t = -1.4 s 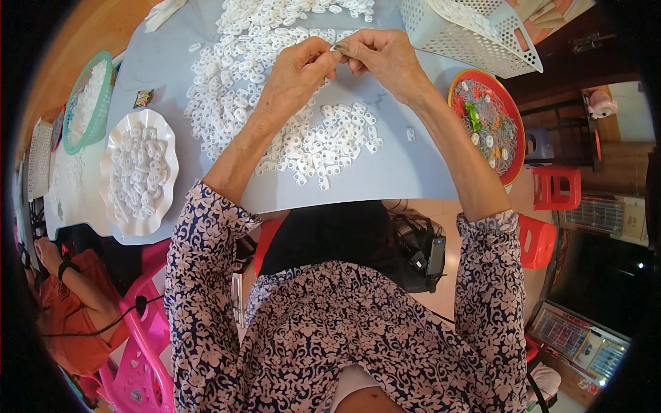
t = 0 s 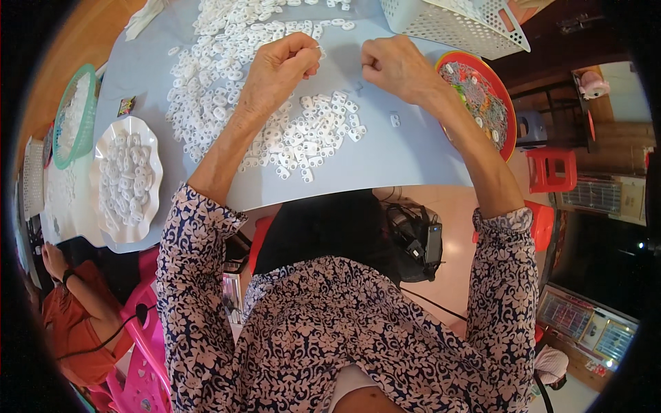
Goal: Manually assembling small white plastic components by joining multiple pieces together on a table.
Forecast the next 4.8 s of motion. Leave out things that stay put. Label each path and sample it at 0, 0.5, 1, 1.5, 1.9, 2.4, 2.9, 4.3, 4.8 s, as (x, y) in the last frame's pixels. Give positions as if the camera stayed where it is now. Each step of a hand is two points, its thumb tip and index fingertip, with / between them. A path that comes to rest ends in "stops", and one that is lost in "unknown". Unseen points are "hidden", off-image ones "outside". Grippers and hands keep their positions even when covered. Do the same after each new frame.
right hand: (371, 69)/(372, 65) (361, 60)/(362, 58) (352, 65)/(346, 58) (332, 48)/(329, 42) (330, 45)/(329, 32) (332, 44)/(331, 30) (333, 40)/(332, 28) (335, 43)/(330, 50) (336, 39)/(330, 49)

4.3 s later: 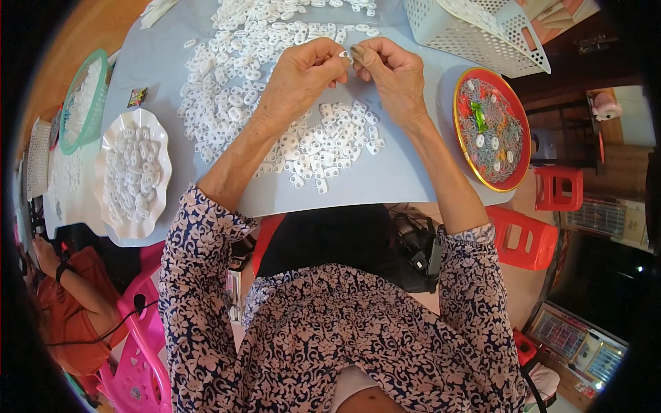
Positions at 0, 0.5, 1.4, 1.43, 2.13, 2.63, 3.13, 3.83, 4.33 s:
small white plastic base piece: (347, 56) (344, 52) (361, 44) (361, 44) (361, 43) (356, 47) (359, 43) (349, 52) (345, 52)
left hand: (342, 59)/(345, 67) (341, 57)/(344, 63) (306, 43)/(305, 44) (306, 44)/(302, 45) (327, 51)/(324, 50) (337, 61)/(329, 65) (342, 51)/(343, 53) (332, 41)/(338, 54) (334, 53)/(335, 66)
right hand: (357, 50)/(352, 56) (359, 47)/(352, 56) (368, 43)/(362, 46) (367, 44)/(361, 46) (368, 42)/(360, 44) (364, 46)/(355, 49) (368, 40)/(358, 40) (355, 61)/(353, 45) (353, 63)/(344, 46)

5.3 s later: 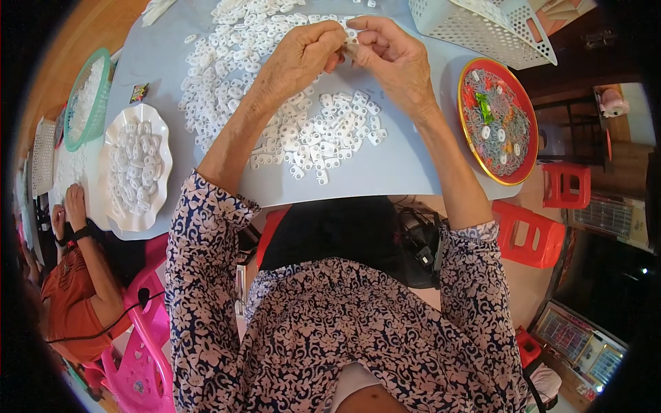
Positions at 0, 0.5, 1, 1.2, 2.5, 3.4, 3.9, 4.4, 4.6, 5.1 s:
small white plastic base piece: (351, 37) (355, 44) (359, 49) (354, 43) hidden hidden hidden hidden hidden hidden
small white plastic oval cap: (348, 37) (352, 44) (356, 49) (352, 43) hidden hidden hidden hidden hidden hidden
small white plastic base piece: hidden hidden hidden hidden hidden (334, 38) (326, 58) (330, 60) (343, 37) (339, 36)
left hand: (338, 33)/(337, 54) (339, 38)/(335, 60) (347, 46)/(346, 68) (343, 44)/(342, 64) (310, 14)/(319, 34) (286, 4)/(302, 20) (292, 5)/(307, 19) (310, 11)/(320, 25) (320, 28)/(324, 46) (329, 35)/(334, 44)
right hand: (351, 48)/(351, 27) (345, 57)/(353, 43) (353, 56)/(356, 50) (358, 47)/(354, 44) (393, 60)/(395, 62) (345, 35)/(340, 29) (337, 59)/(332, 53) (342, 65)/(334, 58) (350, 32)/(344, 23) (352, 32)/(344, 25)

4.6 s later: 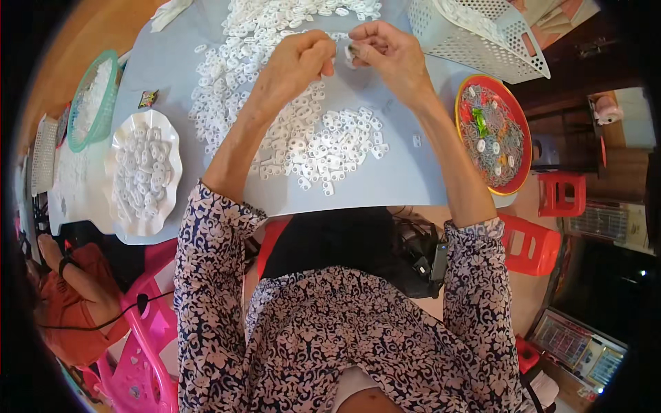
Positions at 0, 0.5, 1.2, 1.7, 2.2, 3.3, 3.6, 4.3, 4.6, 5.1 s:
left hand: (329, 45)/(332, 62) (337, 52)/(341, 60) (336, 45)/(345, 63) (343, 53)/(352, 60) (335, 46)/(345, 55) (341, 53)/(346, 61) (343, 55)/(348, 66) stops
right hand: (356, 49)/(350, 40) (358, 49)/(351, 42) (355, 57)/(354, 50) (354, 54)/(353, 53) (363, 51)/(360, 55) (358, 55)/(353, 52) (361, 55)/(358, 44) (362, 55)/(362, 42) stops

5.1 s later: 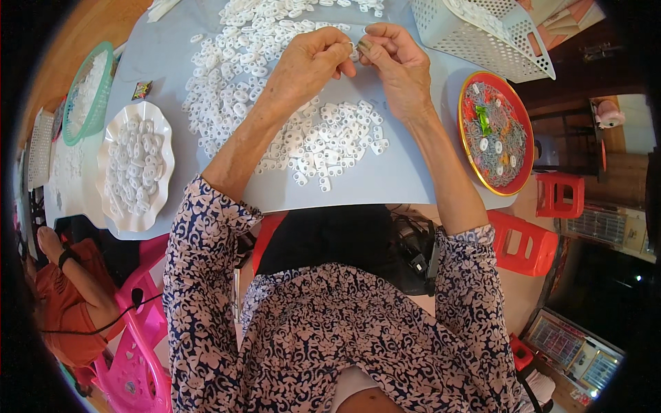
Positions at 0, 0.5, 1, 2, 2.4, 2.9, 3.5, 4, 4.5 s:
small white plastic base piece: (354, 52) (354, 49) (361, 51) (361, 43) (376, 36) (377, 33) (367, 40) stops
left hand: (347, 47)/(351, 60) (347, 49)/(351, 59) (354, 51)/(358, 63) (354, 44)/(361, 55) (323, 32)/(326, 37) (343, 57)/(347, 50) (342, 48)/(348, 51) stops
right hand: (366, 46)/(366, 32) (364, 47)/(365, 31) (369, 44)/(363, 49) (369, 39)/(362, 44) (382, 35)/(376, 37) (382, 34)/(378, 32) (376, 38)/(366, 39) stops

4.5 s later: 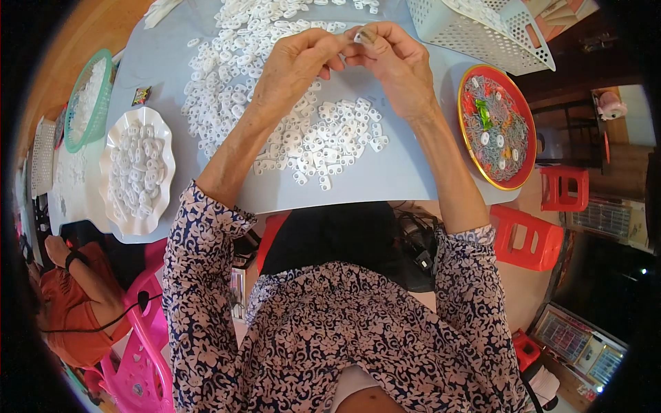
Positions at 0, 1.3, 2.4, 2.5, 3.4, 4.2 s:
small white plastic base piece: (358, 37) (343, 41) (342, 41) (342, 41) (346, 51) (352, 56)
small white plastic oval cap: (342, 42) (335, 42) (339, 41) (339, 41) (344, 51) (350, 56)
left hand: (338, 43)/(344, 50) (330, 38)/(338, 36) (332, 39)/(329, 57) (332, 39)/(329, 57) (337, 44)/(332, 58) (342, 48)/(336, 62)
right hand: (371, 33)/(358, 35) (350, 50)/(347, 36) (350, 51)/(346, 36) (349, 53)/(345, 36) (340, 62)/(351, 47) (347, 63)/(356, 53)

